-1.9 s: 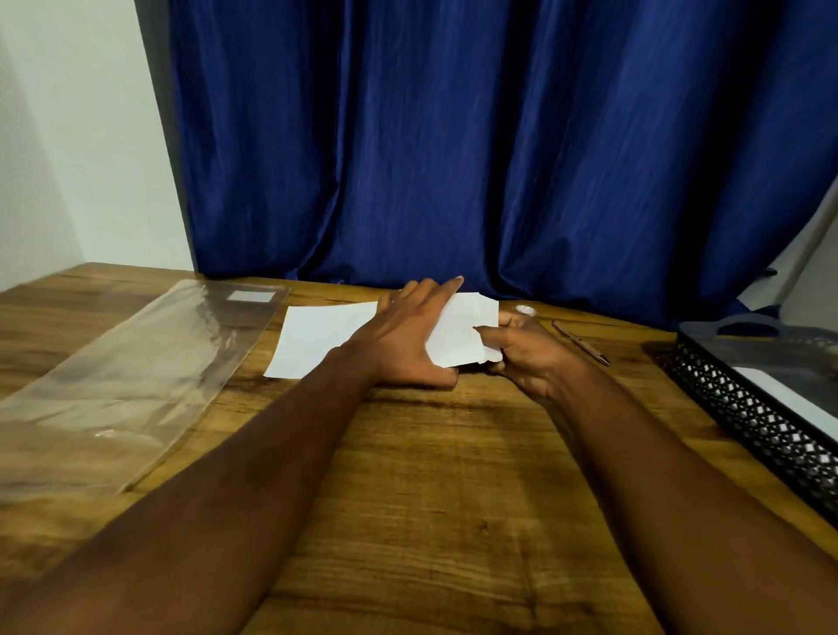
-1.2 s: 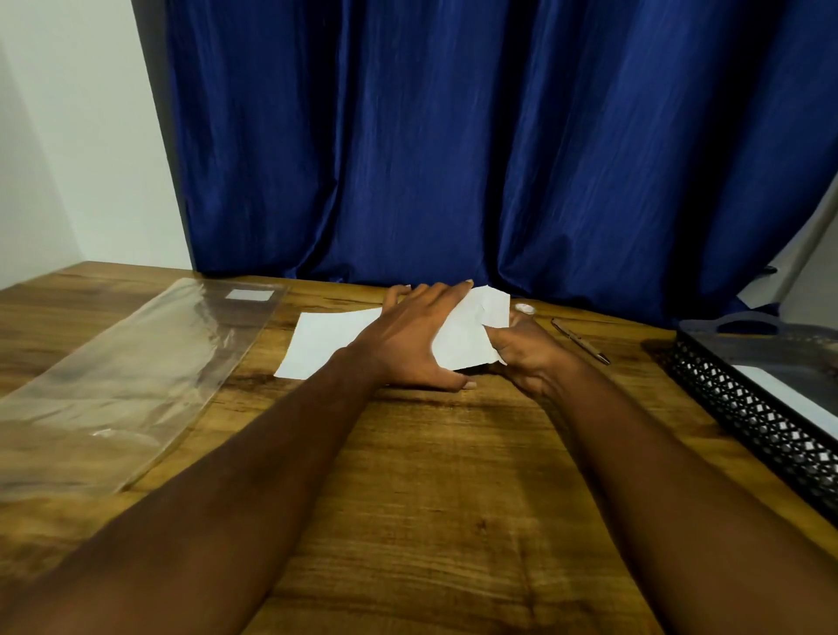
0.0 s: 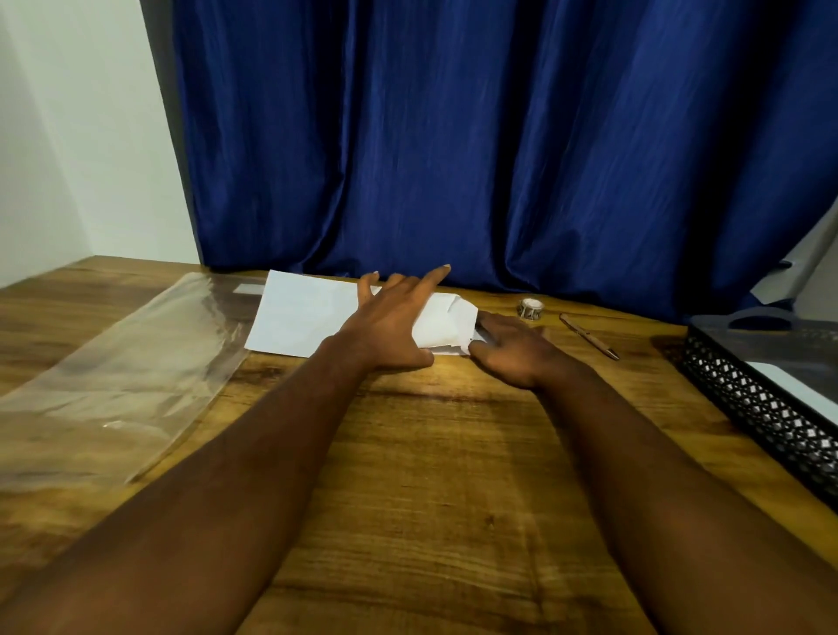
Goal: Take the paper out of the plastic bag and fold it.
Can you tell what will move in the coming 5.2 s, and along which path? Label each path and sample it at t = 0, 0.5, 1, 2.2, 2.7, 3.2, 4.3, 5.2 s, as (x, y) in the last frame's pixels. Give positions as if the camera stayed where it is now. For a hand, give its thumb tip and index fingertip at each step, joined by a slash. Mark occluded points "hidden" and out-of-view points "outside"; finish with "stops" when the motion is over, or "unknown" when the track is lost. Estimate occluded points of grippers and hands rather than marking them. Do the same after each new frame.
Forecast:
white envelope: (356, 318) (356, 318) (349, 317) (331, 320) (334, 319) (334, 319) (339, 323) (342, 335)
folded white paper: (461, 346) (464, 347) (475, 334) (485, 334) (489, 309) (510, 279) (505, 329) (506, 338)
left hand: (432, 358)/(445, 264) (430, 355)/(442, 261) (426, 348)/(431, 256) (417, 344)/(413, 255) (417, 346)/(413, 257) (417, 346)/(411, 256) (421, 349)/(421, 263) (452, 363)/(428, 293)
right hand: (464, 341)/(466, 314) (455, 353)/(476, 338) (486, 336)/(496, 326) (492, 324)/(503, 333) (525, 316)/(507, 306) (538, 274)/(534, 275) (503, 292)/(501, 301) (498, 316)/(506, 324)

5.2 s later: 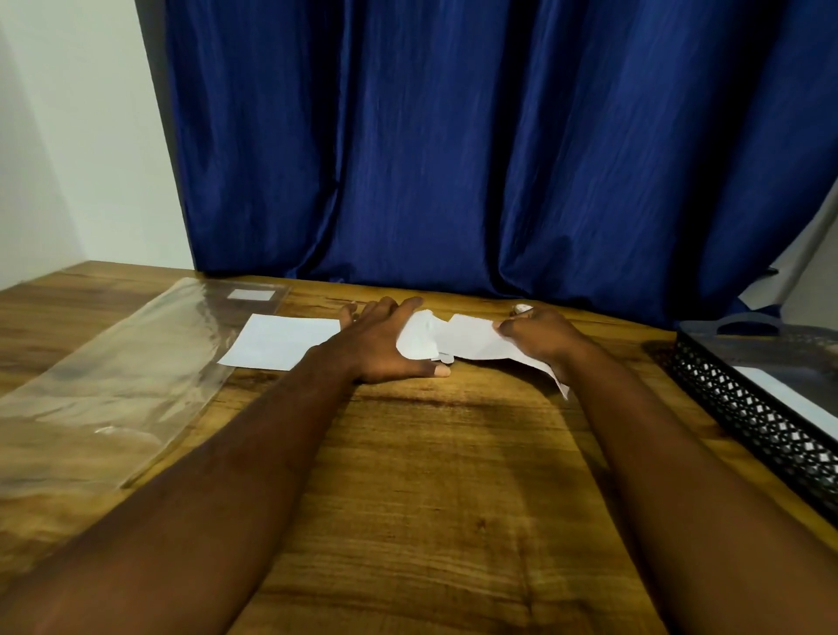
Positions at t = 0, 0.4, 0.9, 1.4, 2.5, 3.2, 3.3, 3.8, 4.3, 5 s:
white envelope: (335, 340) (332, 334) (345, 341) (346, 341) (335, 335) (334, 337) (335, 337) (333, 341) (336, 343) (350, 362)
folded white paper: (499, 343) (491, 346) (497, 363) (485, 357) (468, 350) (453, 346) hidden hidden hidden hidden
left hand: (444, 367)/(422, 298) (446, 364)/(426, 284) (447, 372)/(438, 295) (428, 309)/(430, 297) (410, 290)/(413, 286) (409, 288)/(411, 284) (411, 288)/(414, 285) (407, 290)/(411, 290) (410, 291)/(414, 289) (435, 345)/(443, 333)
right hand: (491, 321)/(498, 329) (478, 326)/(478, 327) (468, 335)/(471, 332) (486, 320)/(477, 304) (459, 318)/(469, 304) (450, 322)/(467, 306) (446, 319)/(469, 307) (439, 328)/(457, 309) (450, 326)/(472, 304) (459, 342)/(468, 313)

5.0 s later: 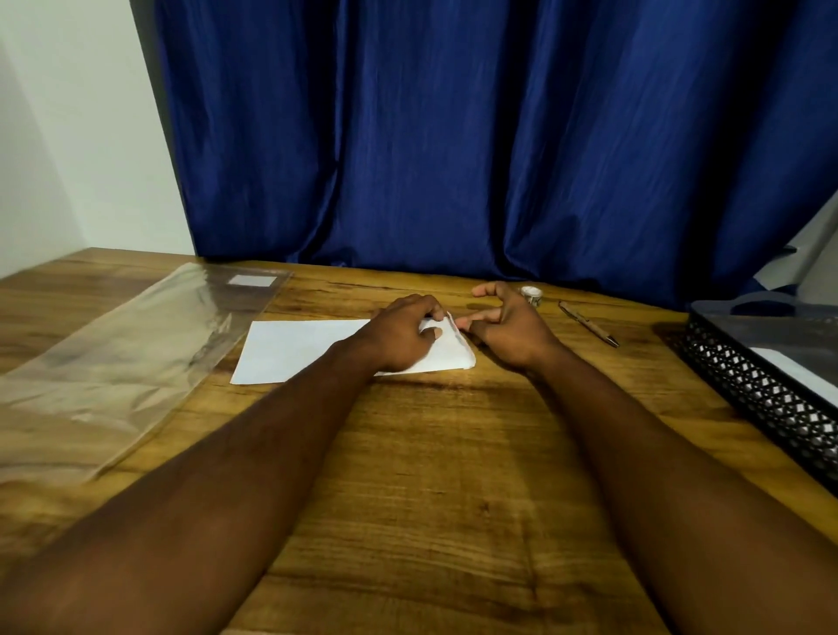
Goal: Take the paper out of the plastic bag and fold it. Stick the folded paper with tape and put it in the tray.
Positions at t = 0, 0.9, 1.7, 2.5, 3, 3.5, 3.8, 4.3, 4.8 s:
white envelope: (352, 346) (331, 346) (330, 334) (390, 332) (396, 340) (370, 328) stops
small patterned tape roll: (530, 296) (530, 296) (530, 296) (530, 296) (528, 296) (527, 295) (525, 275) (447, 278) (432, 285)
left hand: (438, 328)/(446, 316) (439, 326)/(447, 318) (425, 294)/(421, 287) (495, 346)/(474, 334) (471, 345)/(462, 322) (477, 334)/(462, 321) (462, 324)/(453, 303) (455, 302)/(443, 258) (446, 305)/(439, 273)
right hand: (462, 324)/(472, 295) (458, 348)/(455, 323) (453, 322)/(459, 313) (501, 320)/(496, 318) (499, 312)/(510, 311) (520, 306)/(535, 299) (524, 295)/(524, 286) (461, 306)/(448, 294) (455, 284)/(446, 264)

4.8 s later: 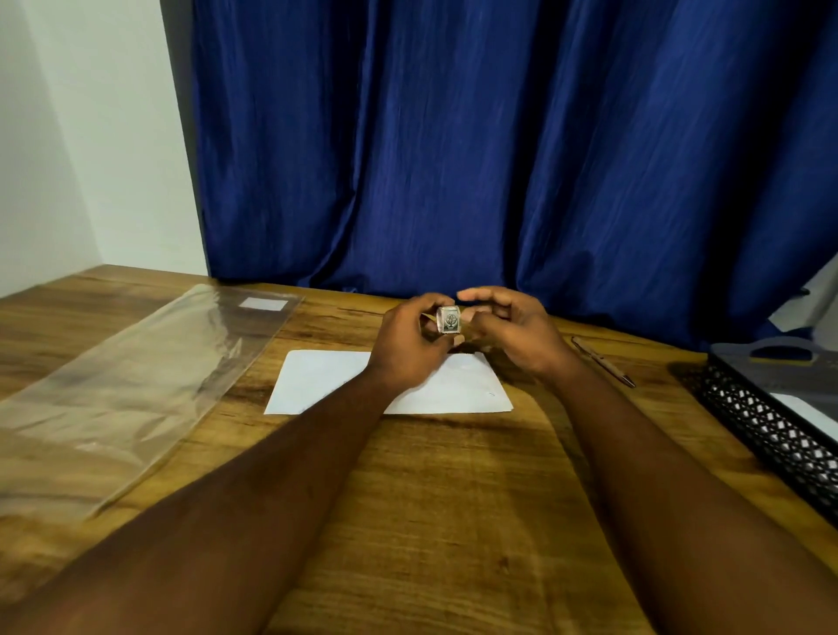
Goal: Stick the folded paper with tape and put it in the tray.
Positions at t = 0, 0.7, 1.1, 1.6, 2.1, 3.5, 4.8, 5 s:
white envelope: (388, 382) (388, 382) (388, 382) (388, 382) (388, 382) (388, 382) (384, 408) (382, 409)
small patterned tape roll: (448, 319) (441, 320) (441, 325) (502, 326) (509, 330) (516, 326) stops
small patterned piece of tape: hidden (458, 312) (449, 323) hidden hidden (462, 347) stops
left hand: (459, 338)/(454, 306) (457, 335)/(448, 312) (450, 337)/(450, 319) (476, 364)/(459, 339) (478, 367)/(467, 337) (445, 337)/(454, 339) (464, 353)/(455, 314) (465, 359)/(457, 315)
right hand: (470, 318)/(461, 298) (470, 309)/(463, 309) (459, 320)/(450, 324) (510, 322)/(504, 321) (515, 324)/(511, 324) (475, 343)/(467, 345) (467, 338)/(465, 332) (465, 351)/(465, 338)

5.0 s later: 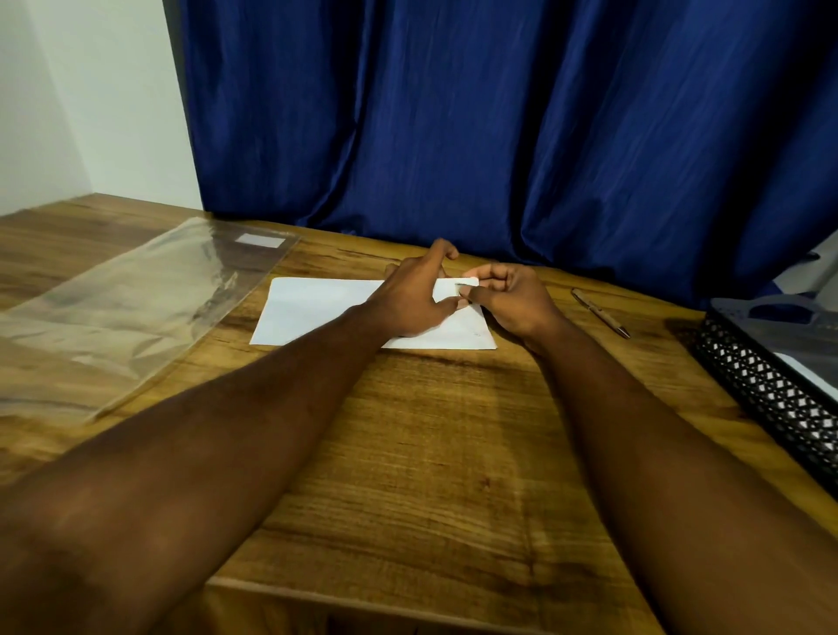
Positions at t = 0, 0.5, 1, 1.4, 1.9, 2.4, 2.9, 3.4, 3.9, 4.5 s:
white envelope: (373, 312) (374, 311) (373, 314) (373, 306) (431, 241) (460, 279) (494, 270) (744, 223) outside outside
small patterned piece of tape: (463, 293) (464, 292) (465, 298) (467, 297) (486, 316) (507, 336) (526, 342) (789, 324) outside outside
left hand: (463, 302)/(457, 258) (466, 305)/(459, 259) (468, 308)/(461, 259) (469, 304)/(458, 245) (427, 240)/(364, 221) (441, 265)/(409, 230) (454, 241)/(423, 233) (601, 217)/(587, 243) (812, 321)/(764, 346) (795, 351)/(763, 350)
right hand: (463, 295)/(464, 282) (469, 277)/(461, 282) (460, 286)/(460, 293) (461, 284)/(462, 288) (507, 254)/(509, 255) (497, 254)/(484, 264) (515, 263)/(509, 264) (762, 220)/(744, 218) outside outside

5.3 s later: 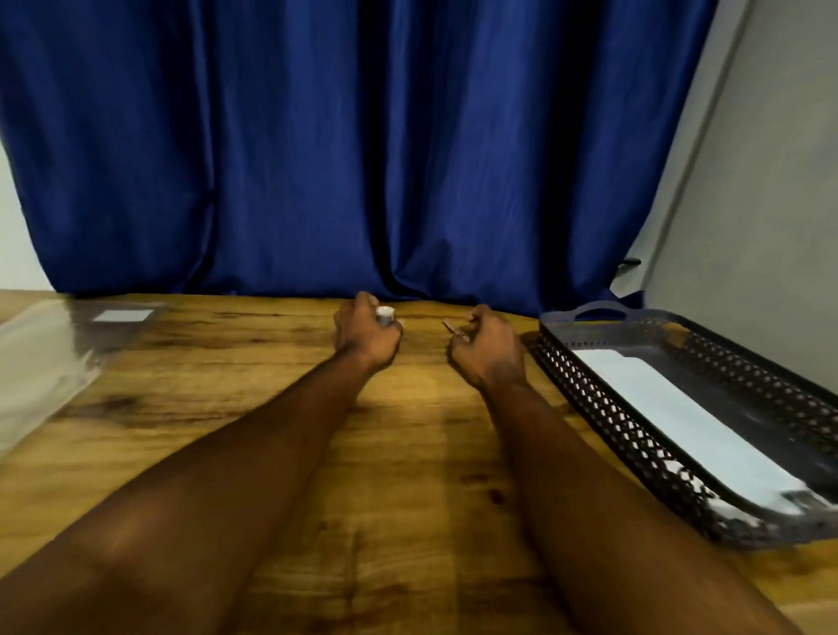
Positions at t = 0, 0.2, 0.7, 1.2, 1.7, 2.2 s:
small patterned tape roll: (385, 316) (388, 314) (440, 328) (441, 330) (435, 334) (428, 338)
left hand: (403, 321)/(383, 308) (402, 321)/(382, 293) (457, 330)/(434, 303) (458, 337)/(436, 308) (419, 346)/(404, 337) (224, 365)/(172, 341)
right hand: (458, 336)/(466, 323) (458, 339)/(476, 322) (463, 335)/(476, 327) (463, 327)/(479, 327) (436, 329)/(439, 326) (328, 365)/(323, 364)

